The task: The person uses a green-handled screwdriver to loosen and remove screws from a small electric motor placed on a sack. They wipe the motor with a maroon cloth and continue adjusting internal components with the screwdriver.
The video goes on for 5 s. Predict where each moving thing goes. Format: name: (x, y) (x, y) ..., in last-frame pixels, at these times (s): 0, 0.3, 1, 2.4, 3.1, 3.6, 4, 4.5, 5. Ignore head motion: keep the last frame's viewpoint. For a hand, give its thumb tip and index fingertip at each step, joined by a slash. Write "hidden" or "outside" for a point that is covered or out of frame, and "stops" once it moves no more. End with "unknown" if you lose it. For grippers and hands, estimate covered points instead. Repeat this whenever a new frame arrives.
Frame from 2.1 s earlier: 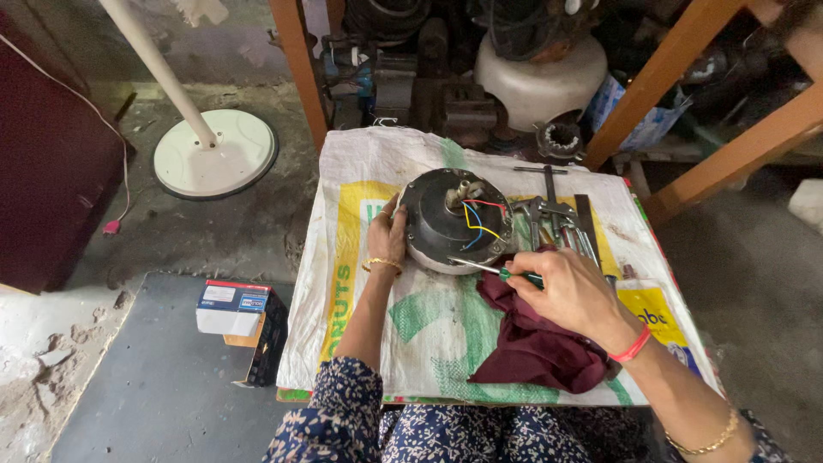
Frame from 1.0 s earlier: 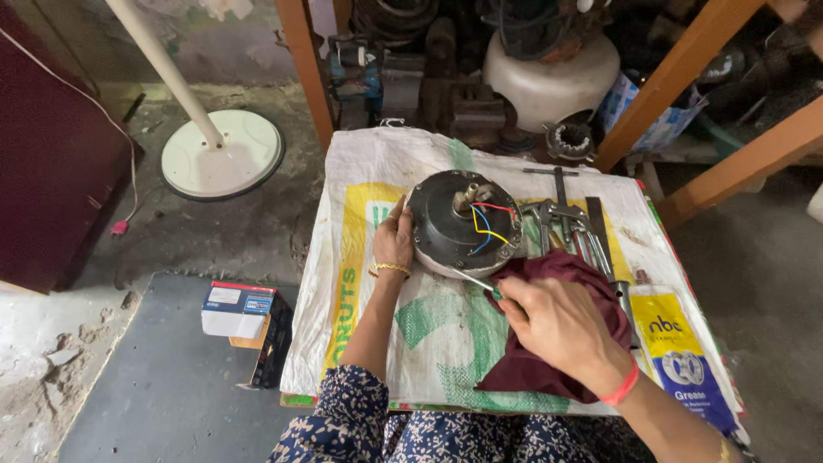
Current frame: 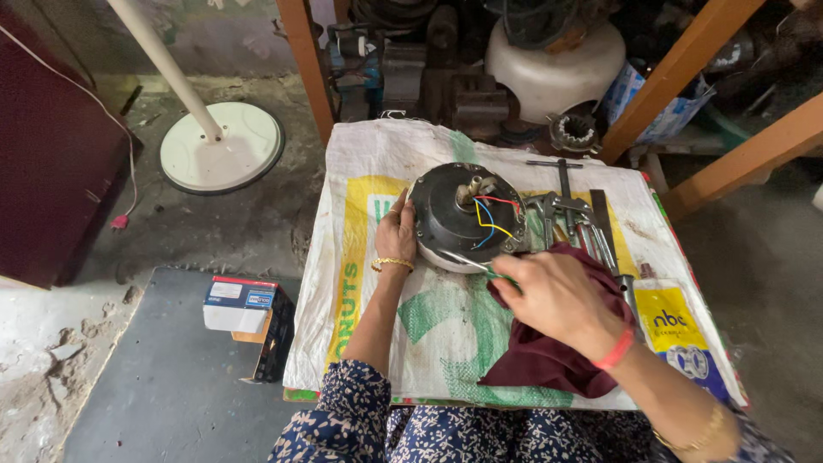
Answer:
green-handled screwdriver: (491, 270) (486, 267) (481, 268) (493, 277) (463, 255) (457, 253) (476, 273) (480, 259) (475, 263)
right hand: (495, 284)/(500, 273) (494, 281)/(500, 273) (485, 279)/(494, 274) (510, 293)/(512, 292) (475, 269)/(478, 268) (469, 266)/(472, 267) (484, 284)/(491, 281) (485, 266)/(485, 252) (482, 268)/(494, 271)

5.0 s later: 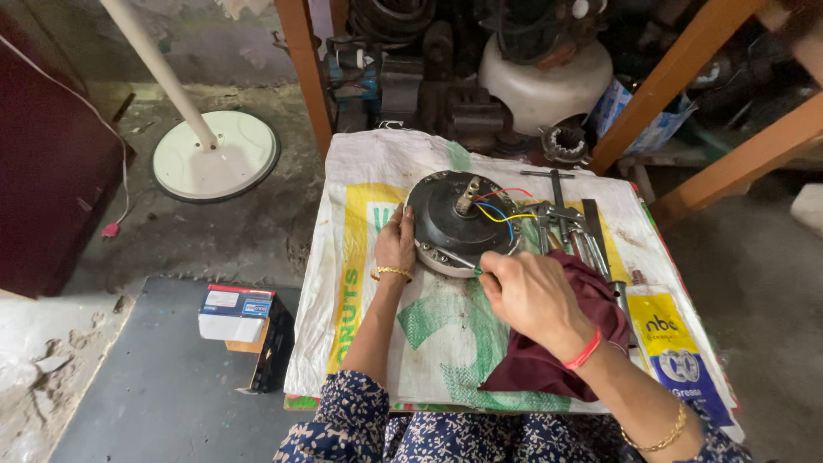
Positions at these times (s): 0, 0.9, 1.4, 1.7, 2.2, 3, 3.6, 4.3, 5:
green-handled screwdriver: (477, 270) (484, 264) (477, 257) (480, 269) (481, 276) (493, 261) (487, 263) (492, 277) (455, 244)
left hand: (408, 210)/(401, 206) (405, 211)/(405, 207) (404, 212)/(402, 204) (407, 213)/(407, 208) (417, 240)/(409, 234) (409, 215)/(399, 205) stops
right hand: (484, 275)/(496, 278) (483, 285)/(487, 283) (469, 270)/(478, 268) (484, 287)/(490, 282) (483, 276)/(487, 266) (481, 279)/(482, 268) (473, 274)/(478, 267) (491, 299)/(495, 286) (453, 254)/(460, 251)

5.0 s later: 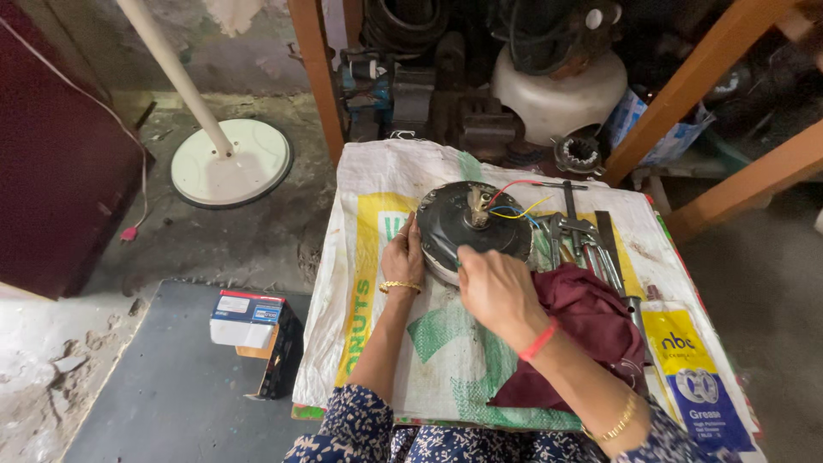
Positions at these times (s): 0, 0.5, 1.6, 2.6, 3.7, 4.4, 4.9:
green-handled screwdriver: (460, 261) (508, 367) (516, 351) stops
maroon cloth: (576, 337) (576, 337) (548, 292) (583, 359) (401, 286) (421, 229) (401, 217)
left hand: (414, 228)/(411, 218) (395, 227)/(386, 218) (441, 255)/(407, 228) (428, 261)/(398, 238) (448, 272)/(463, 255) (410, 172)/(411, 154) (462, 179)/(465, 170)
right hand: (462, 267)/(469, 264) (498, 347)/(502, 327) (550, 218)/(545, 200) (565, 308)/(557, 282) (512, 285)/(505, 257) stops

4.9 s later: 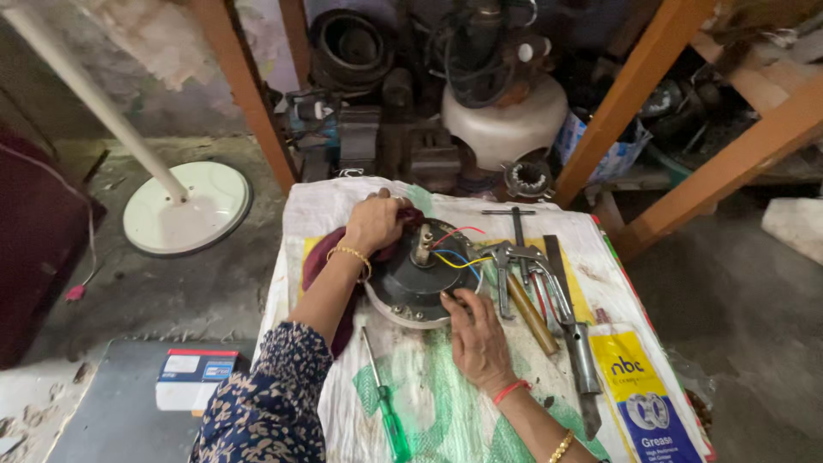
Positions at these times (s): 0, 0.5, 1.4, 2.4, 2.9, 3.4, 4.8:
green-handled screwdriver: (383, 395) (383, 395) (383, 395) (383, 395) (449, 368) (470, 331) (475, 306)
maroon cloth: (342, 264) (322, 255) (343, 319) (318, 333) (307, 324) (307, 327) (309, 319)
left hand: (407, 218)/(410, 208) (364, 232)/(380, 216) (429, 309)/(439, 286) (358, 269)/(355, 240) (366, 247)/(356, 261) (366, 246)/(364, 246) (370, 245)/(362, 245)
right hand: (455, 324)/(445, 294) (461, 324)/(449, 295) (461, 330)/(454, 300) (380, 451)/(394, 397) (469, 399)/(461, 372) (475, 344)/(475, 330) (484, 328)/(483, 305)

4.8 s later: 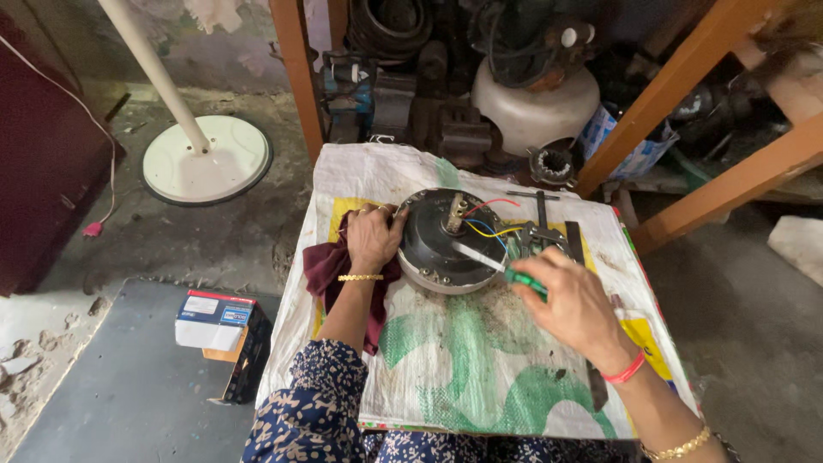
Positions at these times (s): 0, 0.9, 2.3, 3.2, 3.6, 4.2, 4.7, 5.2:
green-handled screwdriver: (508, 273) (457, 245) (482, 301) (539, 313) (515, 267) (512, 290) (502, 333) (475, 303)
left hand: (405, 210)/(395, 210) (401, 209)/(393, 211) (402, 215)/(409, 190) (395, 213)/(385, 198) (395, 223)/(390, 214) (394, 230)/(390, 216) (385, 220)/(379, 208) (390, 222)/(388, 222)
right hand: (516, 292)/(517, 271) (471, 263)/(464, 248) (487, 321)/(486, 297) (538, 326)/(540, 309) (513, 280)/(518, 279) (511, 303)/(514, 288) (507, 348)/(510, 328) (481, 318)/(481, 299)

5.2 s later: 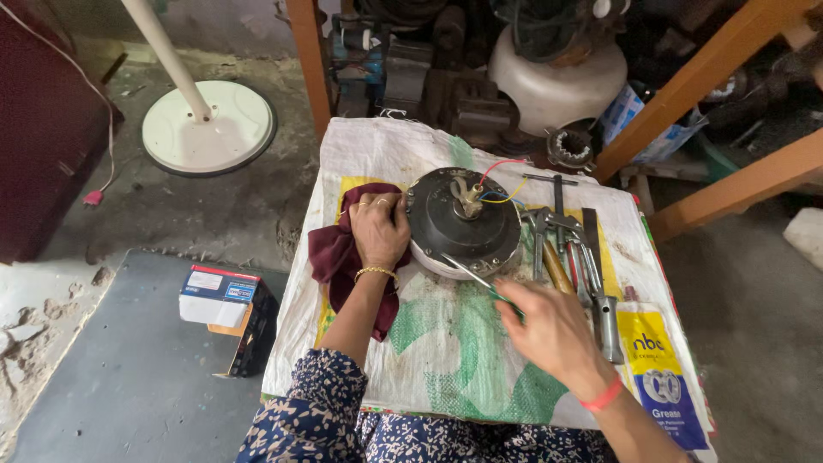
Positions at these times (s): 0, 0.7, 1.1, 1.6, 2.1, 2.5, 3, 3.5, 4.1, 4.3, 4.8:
green-handled screwdriver: (494, 291) (454, 255) (458, 267) (442, 265) (428, 264) (436, 269) (434, 263) (427, 259) (436, 258) (426, 230) (423, 218)
right hand: (497, 304)/(497, 285) (457, 264)/(463, 259) (471, 281)/(473, 286) (457, 283)/(451, 262) (427, 284)/(430, 273) (439, 292)/(440, 278) (438, 283)/(438, 266) (425, 279)/(430, 268) (450, 277)/(445, 256) (432, 245)/(431, 233) (433, 237)/(431, 227)

